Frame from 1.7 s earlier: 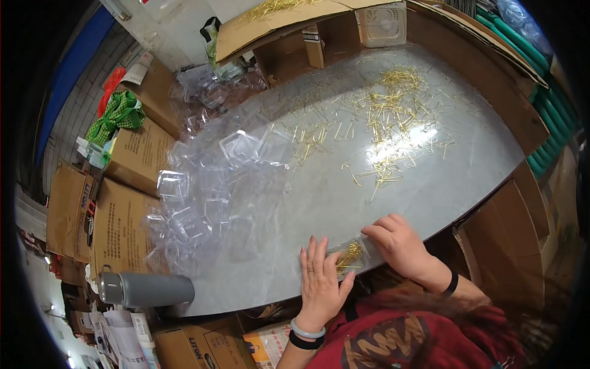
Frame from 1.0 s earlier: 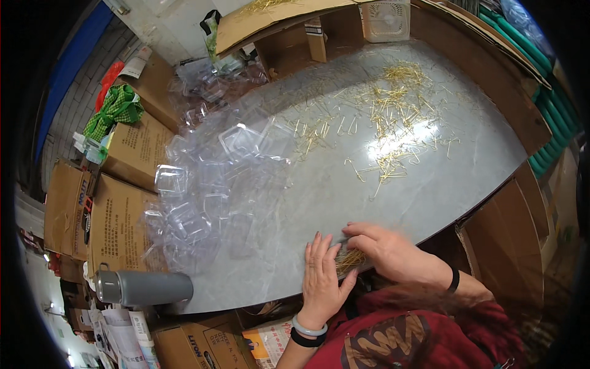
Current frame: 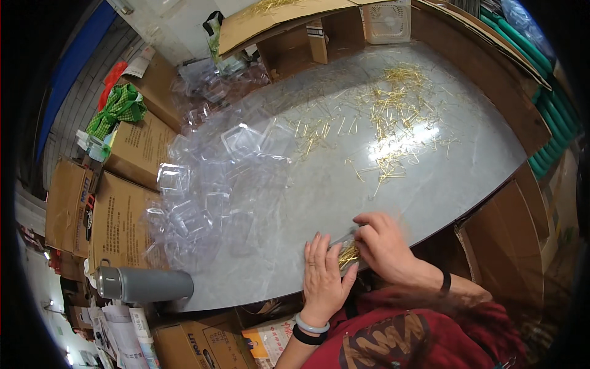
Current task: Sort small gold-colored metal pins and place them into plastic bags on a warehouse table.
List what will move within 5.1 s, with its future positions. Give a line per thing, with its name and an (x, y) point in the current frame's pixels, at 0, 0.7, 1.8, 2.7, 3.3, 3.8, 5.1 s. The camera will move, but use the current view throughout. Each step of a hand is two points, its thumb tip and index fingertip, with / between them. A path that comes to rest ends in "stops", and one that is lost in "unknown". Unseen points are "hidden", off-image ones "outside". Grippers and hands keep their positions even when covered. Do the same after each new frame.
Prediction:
clear plastic box of gold pins: (348, 253) (343, 242) (348, 245) (350, 247) (330, 240) (294, 239) (294, 239)
small bunch of gold pins: hidden hidden hidden hidden (378, 168) (367, 181) (356, 205)
left hand: (356, 265)/(337, 243) (339, 261)/(311, 246) (359, 264)/(332, 238) (357, 267)/(336, 240) (330, 260)/(316, 237) (329, 266)/(319, 247) (354, 256)/(333, 231)
right hand: (360, 241)/(359, 235) (370, 249)/(371, 237) (360, 221)/(357, 202) (371, 249)/(373, 242) (366, 211)/(374, 180) (365, 218)/(367, 191) (358, 227)/(365, 195)

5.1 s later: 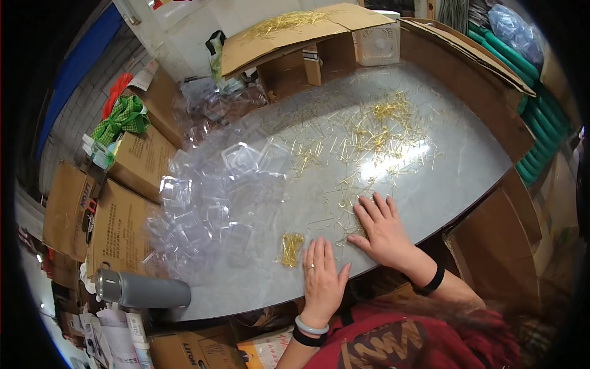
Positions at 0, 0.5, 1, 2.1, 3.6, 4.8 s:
small bunch of gold pins: (348, 218) (339, 213) (336, 227) (350, 230) (343, 248) (357, 243)
left hand: (347, 266)/(327, 242) (349, 266)/(327, 241) (346, 267)/(323, 240) (361, 257)/(337, 228) (345, 260)/(333, 229) (355, 255)/(349, 233)
right hand: (350, 238)/(356, 209) (349, 235)/(345, 216) (350, 260)/(341, 240) (371, 238)/(368, 229) (356, 262)/(349, 238) (369, 256)/(359, 218)

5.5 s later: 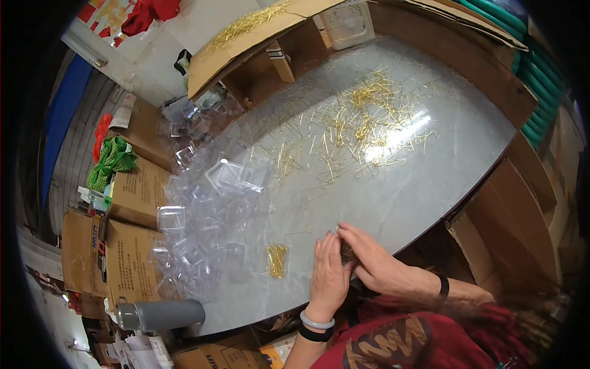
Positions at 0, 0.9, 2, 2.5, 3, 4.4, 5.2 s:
clear plastic box of gold pins: (277, 260) (277, 260) (277, 260) (277, 260) (277, 260) (277, 260) (319, 258)
small bunch of gold pins: (347, 251) (337, 254) (346, 250) (352, 246) (360, 245) (344, 253) (339, 251)
left hand: (352, 260)/(337, 234) (338, 266)/(325, 240) (348, 259)/(331, 229) (345, 259)/(338, 233) (342, 264)/(346, 234) (279, 288)/(282, 284) (312, 278)/(318, 276)
right hand: (358, 262)/(343, 227) (358, 257)/(338, 242) (355, 259)/(341, 230) (365, 253)/(350, 232) (375, 251)/(354, 225) (367, 251)/(348, 237) (357, 254)/(343, 239)

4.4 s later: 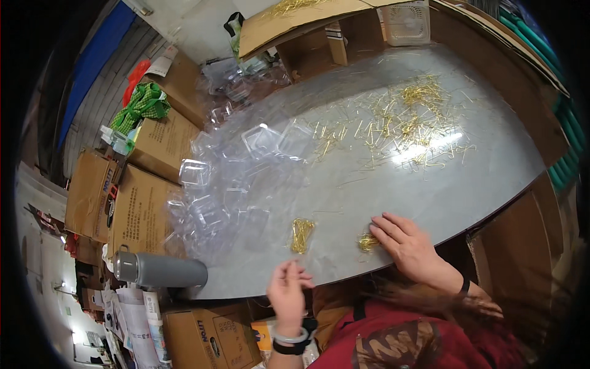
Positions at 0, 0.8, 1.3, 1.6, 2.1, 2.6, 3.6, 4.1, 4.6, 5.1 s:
clear plastic box of gold pins: (301, 236) (345, 242) (345, 239) (361, 293) (361, 292) (347, 265) (364, 249) (368, 246) (369, 245) (360, 248)
small bunch of gold pins: (368, 243) (363, 239) (362, 237) (361, 241) (363, 289) hidden hidden hidden hidden hidden
left hand: (294, 265)/(297, 262) (331, 261)/(338, 260) (329, 260)/(334, 259) (338, 302)/(344, 304) (349, 295)/(356, 296) (335, 263)/(342, 261) (360, 263)/(350, 239) (361, 262)/(355, 239) (363, 263)/(357, 239) (365, 266)/(340, 235)
right hand: (390, 246)/(376, 227) (379, 246)/(371, 228) (379, 245)/(371, 226) (381, 249)/(369, 230) (379, 293)/(363, 276) (365, 265)/(348, 252) (383, 242)/(381, 230) (379, 234)/(382, 229) (372, 251)/(374, 225) (361, 265)/(365, 227)

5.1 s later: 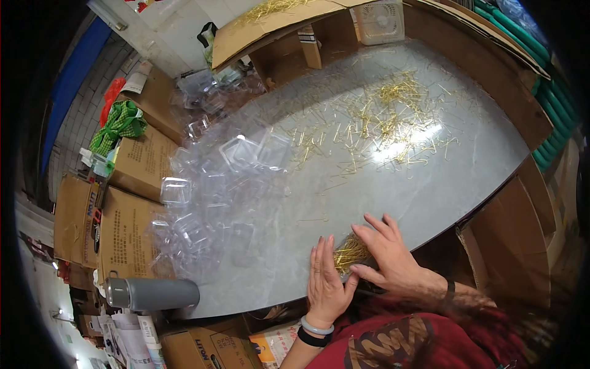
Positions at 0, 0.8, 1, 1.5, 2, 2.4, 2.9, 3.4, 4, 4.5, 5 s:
clear plastic box of gold pins: (350, 253) (342, 257) (343, 257) (357, 253) (351, 253) (347, 254) (356, 243) (364, 247) (487, 154) (501, 144) (501, 144)
left hand: (358, 270)/(329, 241) (356, 277)/(309, 246) (357, 277)/(327, 242) (356, 270)/(344, 245) (355, 266)/(339, 240) (348, 281)/(310, 242) (355, 274)/(334, 241) (369, 266)/(350, 234) (355, 266)/(337, 238) (361, 263)/(343, 238) (367, 262)/(346, 235)
right hand: (353, 270)/(353, 231) (338, 261)/(343, 244) (339, 263)/(341, 238) (361, 269)/(356, 238) (355, 268)/(350, 234) (347, 282)/(341, 238) (356, 259)/(355, 225) (365, 258)/(355, 224) (483, 161)/(493, 145) (442, 165)/(438, 139) (391, 172)/(376, 160)

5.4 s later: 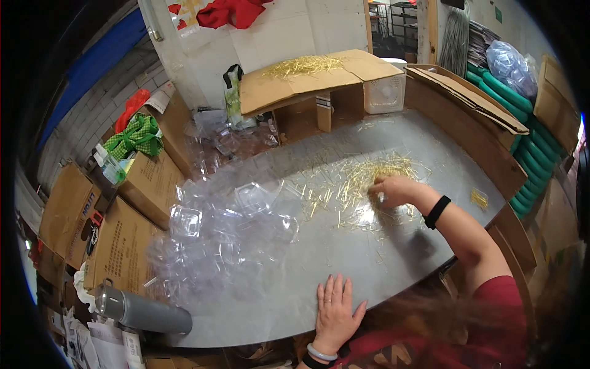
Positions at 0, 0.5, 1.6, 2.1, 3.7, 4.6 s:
small bunch of gold pins: hidden hidden (365, 242) (346, 265) (343, 280) (355, 291)
left hand: (365, 303)/(347, 280) (364, 303)/(346, 281) (358, 299)/(342, 276) (349, 293)/(332, 271) (357, 307)/(330, 280) (352, 307)/(339, 278)
right hand: (380, 208)/(367, 194) (373, 199)/(364, 180) (366, 254)/(371, 230) (351, 272)/(351, 253) (365, 294)/(347, 281) (368, 294)/(360, 272)

